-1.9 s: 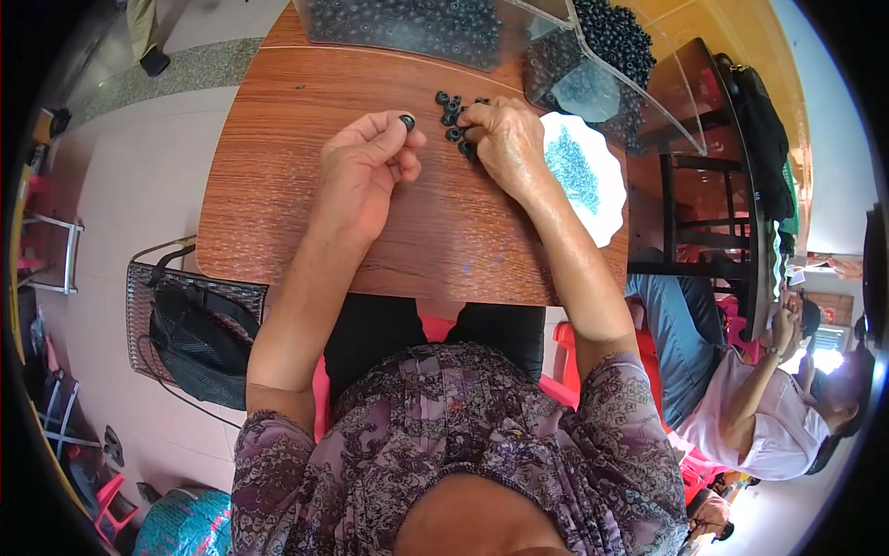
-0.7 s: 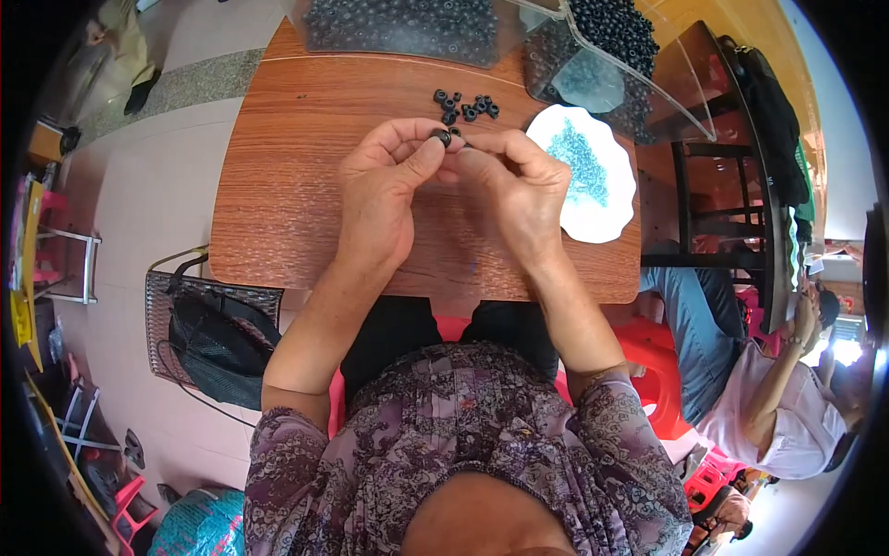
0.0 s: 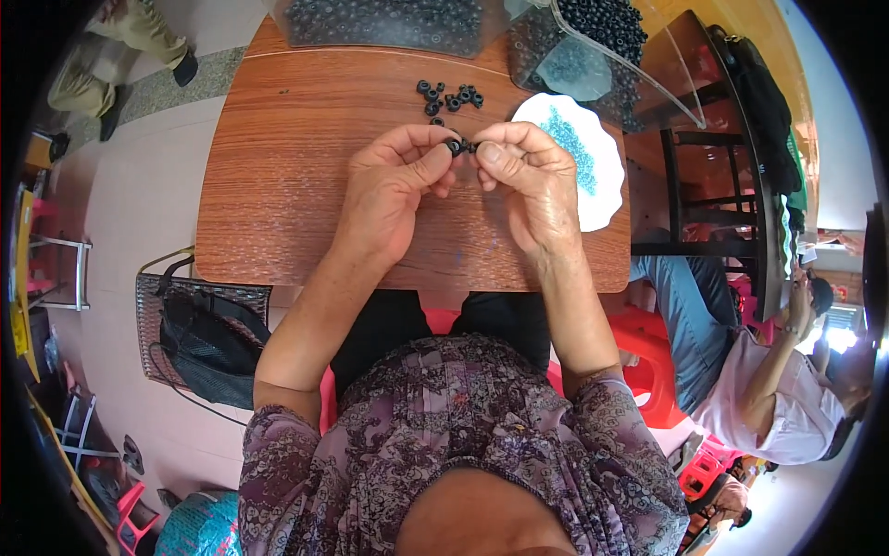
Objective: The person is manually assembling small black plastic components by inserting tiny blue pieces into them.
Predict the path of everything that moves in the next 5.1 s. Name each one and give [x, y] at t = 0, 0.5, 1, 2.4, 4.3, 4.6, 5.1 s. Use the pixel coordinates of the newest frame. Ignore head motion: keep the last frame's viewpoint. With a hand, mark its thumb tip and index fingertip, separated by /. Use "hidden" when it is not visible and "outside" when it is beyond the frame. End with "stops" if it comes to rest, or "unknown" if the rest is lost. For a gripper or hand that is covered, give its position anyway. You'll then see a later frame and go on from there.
black round plastic housing: [424, 86] [424, 86] [424, 86] [424, 86] [415, 86] [437, 105] [480, 143]
left hand: [440, 147]/[450, 137] [453, 155]/[459, 143] [458, 163]/[458, 146] [448, 161]/[453, 157] [406, 91]/[414, 77] [422, 103]/[426, 100] [467, 148]/[469, 137]
right hand: [488, 145]/[481, 135] [483, 143]/[480, 143] [478, 143]/[475, 151] [459, 169]/[460, 152] [492, 204]/[497, 195] [498, 193]/[500, 182] [480, 173]/[486, 144]

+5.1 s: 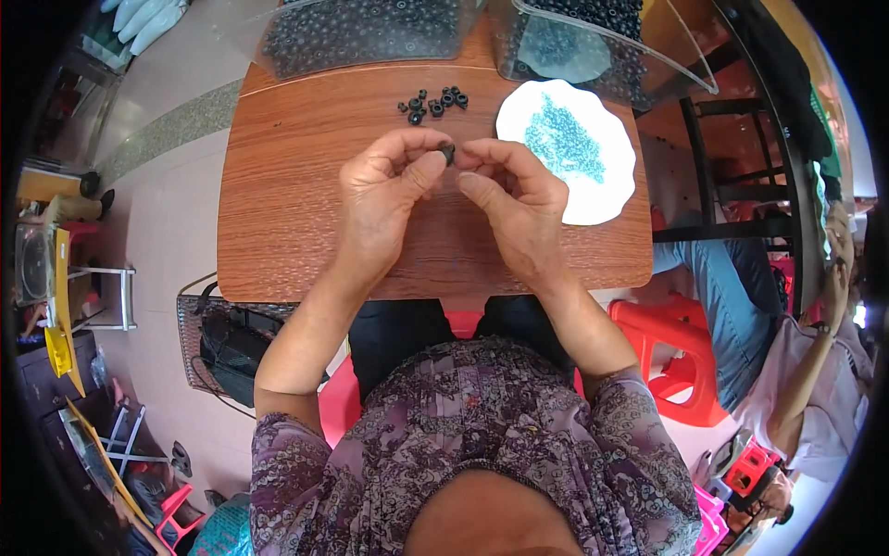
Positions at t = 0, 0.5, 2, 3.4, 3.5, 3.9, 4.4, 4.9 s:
black round plastic housing: [446, 153] [448, 189] [447, 196] [449, 191] [453, 193] [450, 191] [445, 187] [438, 183]
tiny bluish spring: hidden hidden hidden [479, 187] [458, 193] [451, 192] [441, 187] [433, 182]
left hand: [444, 157]/[447, 145] [445, 187]/[450, 175] [442, 199]/[446, 188] [437, 194]/[448, 183] [439, 196]/[450, 184] [438, 196]/[446, 182] [430, 193]/[441, 179] [420, 187]/[433, 177]
right hand: [466, 179]/[468, 148] [469, 195]/[466, 175] [545, 179]/[545, 171] [486, 191]/[487, 183] [470, 195]/[470, 187] [465, 197]/[466, 187] [456, 195]/[450, 186] [434, 100]/[430, 90]

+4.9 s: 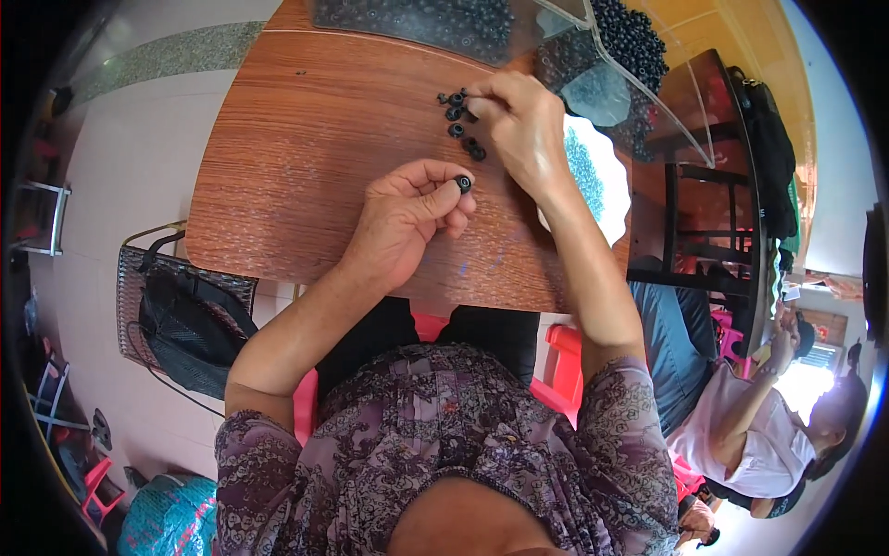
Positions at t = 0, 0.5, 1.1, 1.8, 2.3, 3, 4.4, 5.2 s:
small black plastic plunger: [442, 97] [462, 126] [490, 167] [477, 194] [476, 194] [480, 193] hidden hidden
left hand: [452, 183]/[464, 176] [448, 181]/[461, 175] [451, 188]/[464, 178] [462, 198]/[469, 182] [465, 199]/[469, 182] [464, 197]/[471, 187] [461, 191]/[464, 197] [457, 87]/[478, 79]
right hand: [477, 101]/[476, 89] [448, 99]/[434, 92] [493, 166]/[489, 153] [485, 195]/[485, 186] [484, 199]/[482, 187] [489, 197]/[491, 181] [466, 205]/[476, 184] [505, 237]/[510, 226]

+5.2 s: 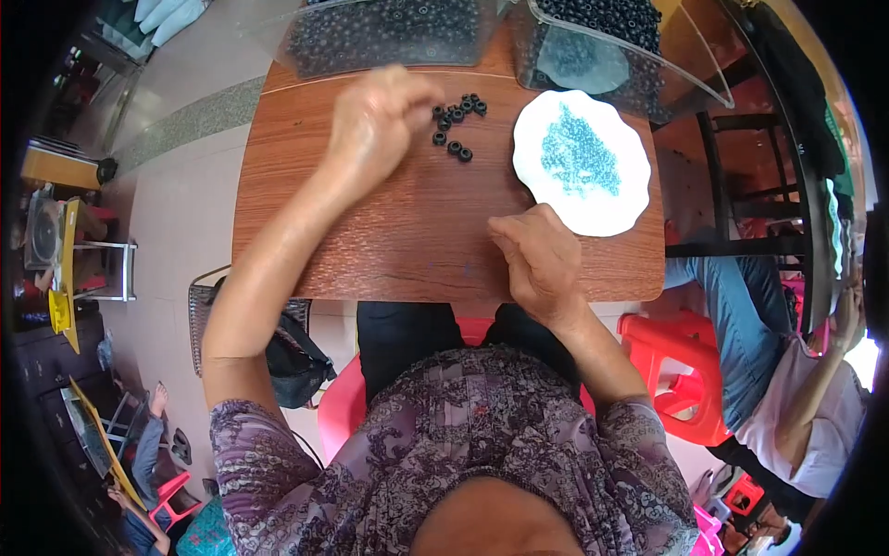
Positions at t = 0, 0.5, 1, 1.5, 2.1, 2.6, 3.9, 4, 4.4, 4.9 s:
black round plastic housing: [439, 139] [432, 143] [442, 166] [482, 185] [470, 195] [480, 205] stops
left hand: [421, 101]/[437, 88] [424, 148]/[433, 134] [438, 166]/[442, 161] [470, 189]/[479, 181] [461, 188]/[475, 189] [472, 199]/[484, 200] stops
right hand: [502, 232]/[500, 221] [498, 234]/[498, 223] [493, 221]/[494, 203] [487, 199]/[493, 177] [518, 230]/[518, 205] [590, 201]/[596, 198] [583, 204]/[585, 190] [581, 202]/[584, 190] [597, 196]/[600, 193] [596, 203]/[590, 192]

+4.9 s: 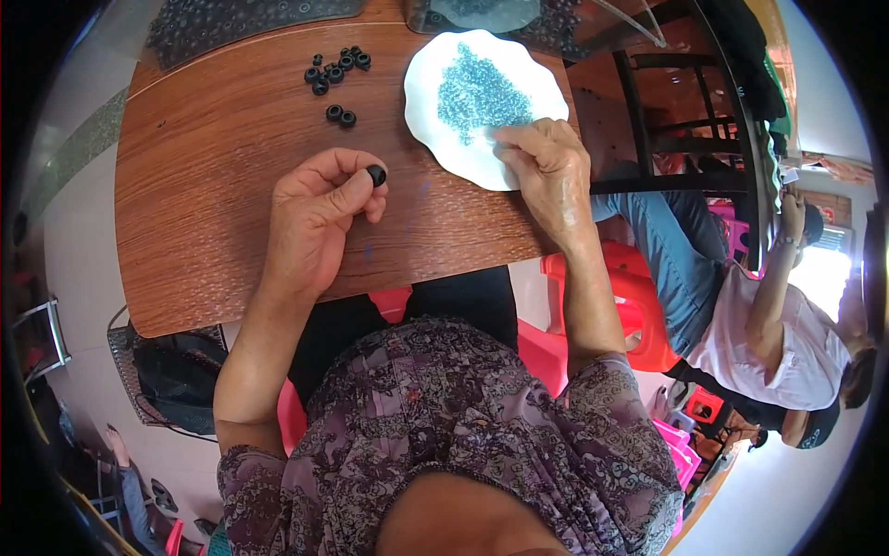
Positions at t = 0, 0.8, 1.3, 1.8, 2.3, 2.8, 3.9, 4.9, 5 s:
black round plastic housing: [375, 175] [376, 175] [378, 175] [379, 175] [379, 175] [375, 161] [296, 121] stops
tiny bluish spring: hidden hidden hidden hidden hidden [383, 163] [299, 120] stops
small black plastic plunger: [317, 60] [317, 60] [317, 60] [317, 60] [317, 60] [317, 60] [317, 60] [329, 94] [329, 95]
left hand: [364, 172]/[378, 168] [366, 172]/[380, 167] [368, 173]/[382, 167] [367, 172]/[381, 168] [370, 173]/[382, 165] [364, 161]/[377, 150] [281, 125]/[299, 115] stops
right hand: [509, 151]/[502, 140] [506, 147]/[513, 139] [497, 154]/[494, 139] [500, 151]/[502, 146] [499, 150]/[510, 138] [395, 176]/[399, 163] [344, 62]/[345, 51] [326, 56]/[320, 47] [323, 62]/[317, 52]

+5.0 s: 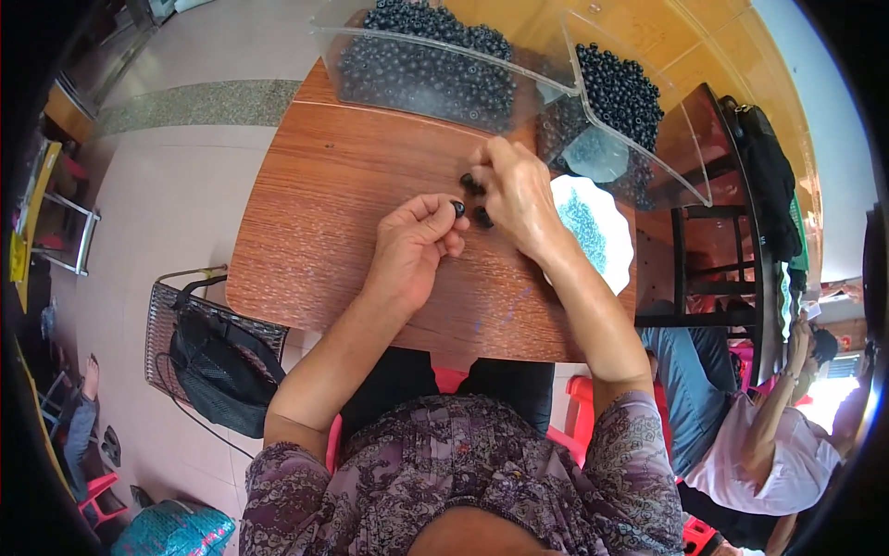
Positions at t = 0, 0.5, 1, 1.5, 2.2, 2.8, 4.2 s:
black round plastic housing: [457, 208] [473, 218] [484, 230] [492, 237] [491, 238] [488, 238] [482, 238]
tiny bluish spring: [460, 207] [475, 217] hidden hidden hidden hidden hidden
small black plastic plunger: [486, 200] [494, 221] [494, 230] [499, 237] [500, 235] [495, 236] hidden
left hand: [447, 202]/[455, 204] [463, 219]/[473, 212] [476, 229]/[483, 218] [483, 238]/[490, 225] [482, 237]/[487, 225] [482, 235]/[486, 229] [470, 228]/[474, 235]
right hand: [484, 170]/[483, 160] [506, 229]/[504, 215] [501, 233]/[501, 219] [504, 241]/[505, 228] [504, 239]/[503, 228] [497, 248]/[499, 229] [475, 242]/[491, 230]

